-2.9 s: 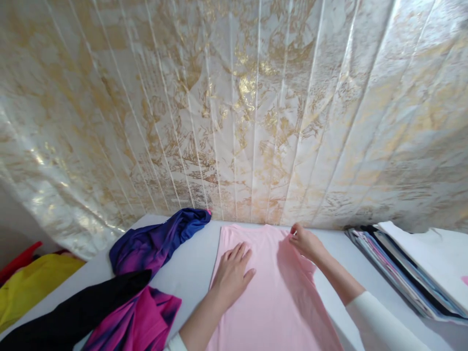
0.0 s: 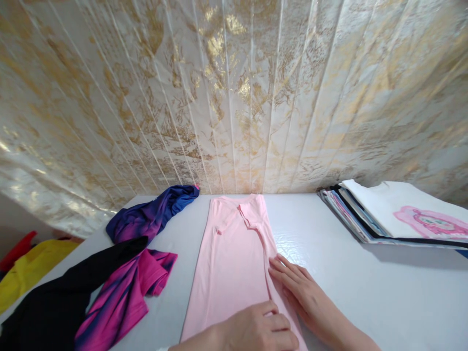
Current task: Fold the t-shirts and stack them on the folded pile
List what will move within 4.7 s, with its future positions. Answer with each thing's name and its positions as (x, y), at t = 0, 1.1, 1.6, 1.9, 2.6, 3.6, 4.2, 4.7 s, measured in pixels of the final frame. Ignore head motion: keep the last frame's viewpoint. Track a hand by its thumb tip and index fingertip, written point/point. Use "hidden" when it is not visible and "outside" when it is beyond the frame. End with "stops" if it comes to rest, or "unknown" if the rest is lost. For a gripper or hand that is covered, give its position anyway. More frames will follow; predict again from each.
light pink t-shirt: (240, 273) (237, 251) (237, 239) (234, 238) (241, 240) (237, 243) (239, 241) (235, 238)
left hand: outside/(291, 349) (287, 305)/(293, 296) (281, 254)/(269, 229) (282, 253)/(269, 229) (240, 204)/(240, 203) (272, 230)/(257, 208) (252, 222)/(254, 210) (256, 224)/(261, 212)
right hand: (285, 289)/(266, 272) (263, 229)/(253, 227) (266, 202)/(259, 197) (252, 196)/(251, 200) (260, 198)/(254, 198) (260, 205)/(258, 199) (260, 234)/(253, 217) (271, 263)/(264, 241)

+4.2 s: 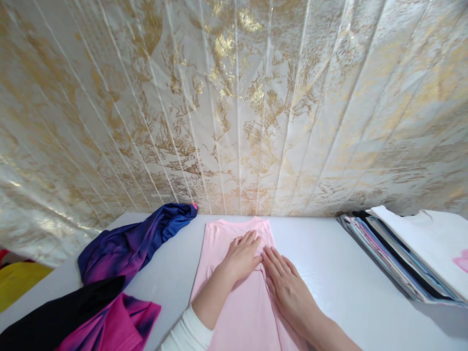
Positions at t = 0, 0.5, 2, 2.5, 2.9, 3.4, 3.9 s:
light pink t-shirt: (244, 285) (239, 282) (243, 307) (243, 307) (245, 313) (250, 320) outside
left hand: (260, 257)/(263, 239) (266, 262)/(271, 243) (265, 253)/(275, 253) (269, 262)/(276, 252) (270, 259)/(278, 249) (273, 255)/(280, 246) (290, 312)/(296, 286)
right hand: (271, 276)/(263, 251) (290, 329)/(279, 295) outside outside (299, 348)/(286, 347) outside outside

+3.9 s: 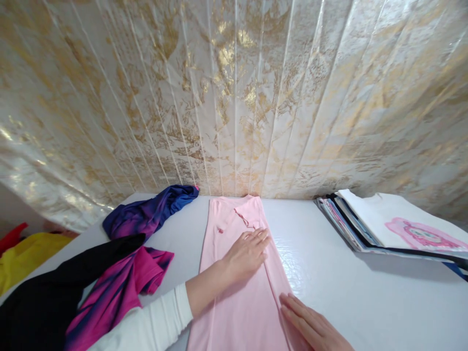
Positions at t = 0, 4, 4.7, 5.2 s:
left hand: (267, 254)/(273, 239) (280, 324)/(285, 294) outside (267, 281)/(275, 271)
right hand: (293, 348)/(281, 306) (303, 325)/(285, 313) (287, 334)/(274, 329) outside

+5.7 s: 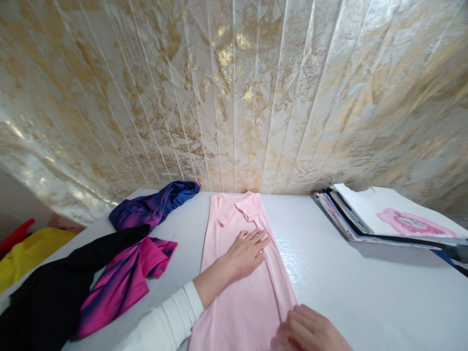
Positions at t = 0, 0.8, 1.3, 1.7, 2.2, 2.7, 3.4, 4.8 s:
light pink t-shirt: (240, 267) (241, 263) (243, 259) (243, 261) (244, 266) (244, 261) (243, 257) (244, 251)
left hand: (266, 254)/(272, 241) (225, 278)/(224, 252) unknown
right hand: (285, 337)/(286, 344) (254, 294)/(256, 259) (212, 267)/(204, 247) (219, 262)/(213, 240) (249, 277)/(244, 250) (271, 249)/(260, 234) (267, 240)/(263, 226) (277, 222)/(273, 213)

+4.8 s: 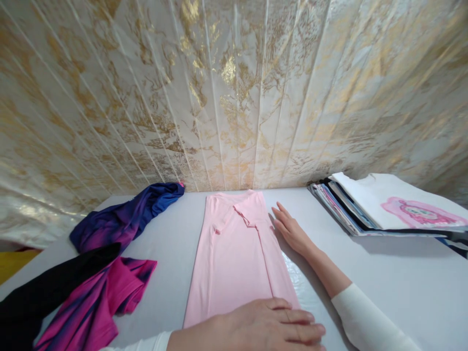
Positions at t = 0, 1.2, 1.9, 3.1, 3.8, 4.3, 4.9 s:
light pink t-shirt: (238, 263) (237, 243) (236, 238) stops
left hand: outside/(320, 348) (236, 216)/(246, 213) (231, 203)/(236, 207) (241, 211)/(244, 212) (244, 208)/(247, 212) (236, 203)/(239, 210) (235, 201)/(240, 200)
right hand: (274, 222)/(269, 211) (259, 215)/(252, 206) (254, 224)/(247, 213) (251, 226)/(246, 219) (256, 229)/(251, 223) (257, 230)/(247, 224) (262, 207)/(253, 205)

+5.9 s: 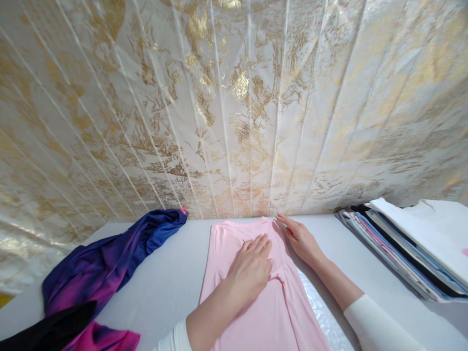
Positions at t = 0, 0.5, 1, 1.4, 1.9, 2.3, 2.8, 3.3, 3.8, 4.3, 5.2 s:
light pink t-shirt: (254, 288) (254, 288) (254, 288) (253, 289) (250, 287) (250, 288) (251, 288) (251, 287) (251, 282) (248, 280) (248, 274)
left hand: (272, 260)/(274, 243) (274, 262)/(268, 242) (250, 237)/(250, 239) (245, 242)/(248, 232) (251, 240)/(260, 245) (250, 239)/(258, 242) (257, 242)/(268, 240) (264, 286)/(281, 267) (241, 278)/(257, 255) (238, 260)/(237, 240) (232, 245)/(230, 227)
right hand: (286, 229)/(274, 218) (282, 227)/(273, 220) (272, 219)/(265, 220) (269, 220)/(266, 222) (265, 262)/(261, 259) (269, 267)/(259, 265) (283, 246)/(272, 239) (270, 243)/(263, 231) (264, 244)/(261, 226) (249, 260)/(249, 238) (254, 248)/(251, 229)

